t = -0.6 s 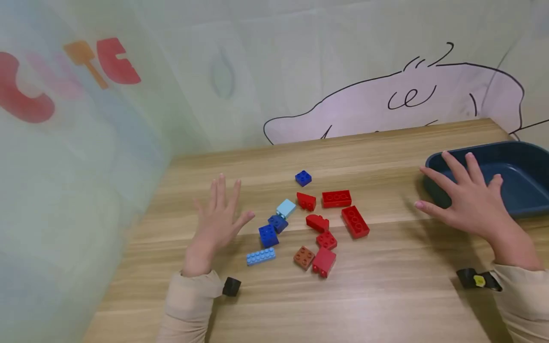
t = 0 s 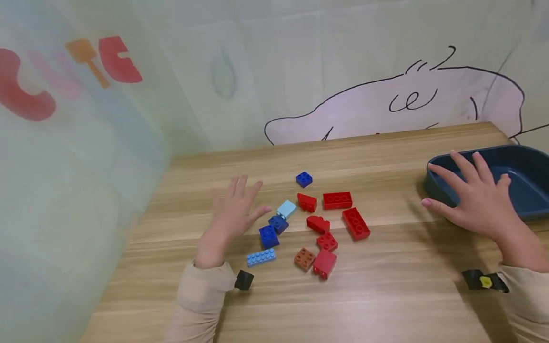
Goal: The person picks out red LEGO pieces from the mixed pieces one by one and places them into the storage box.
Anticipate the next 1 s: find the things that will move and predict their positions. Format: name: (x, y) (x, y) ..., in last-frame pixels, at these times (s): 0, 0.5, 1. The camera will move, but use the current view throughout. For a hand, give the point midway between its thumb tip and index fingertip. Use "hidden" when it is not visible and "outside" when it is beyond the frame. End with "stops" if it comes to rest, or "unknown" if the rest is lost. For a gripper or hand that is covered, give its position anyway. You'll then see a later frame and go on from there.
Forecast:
left hand: (257, 193) (285, 185) (313, 182)
right hand: (414, 183) (424, 178) (437, 173)

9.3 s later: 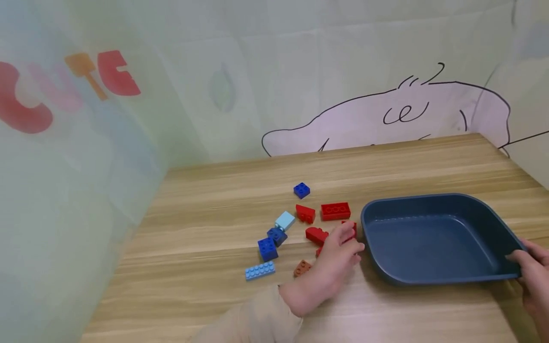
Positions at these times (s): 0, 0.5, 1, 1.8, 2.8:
left hand: (347, 230) (332, 222) (323, 207) (291, 199) (296, 210)

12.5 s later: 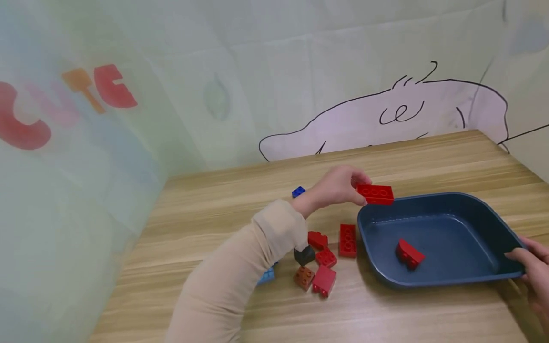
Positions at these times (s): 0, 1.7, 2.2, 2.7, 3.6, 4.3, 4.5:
red rectangular 2x4 LEGO brick: (375, 194) (453, 199) (452, 208) (459, 219) (451, 236) (446, 238) (446, 238)
left hand: (357, 193) (430, 198) (431, 205) (438, 215) (433, 228) stops

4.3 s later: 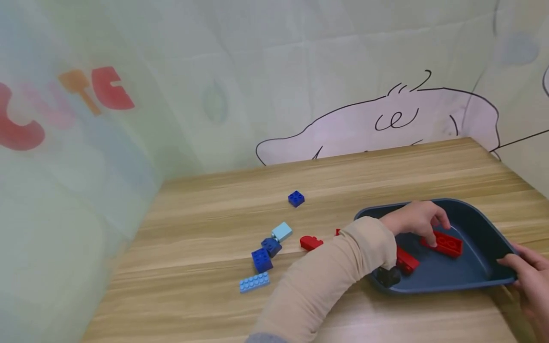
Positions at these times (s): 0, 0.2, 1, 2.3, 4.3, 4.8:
left hand: (429, 234) (430, 232) (422, 228) (409, 225) (358, 221) (327, 223)

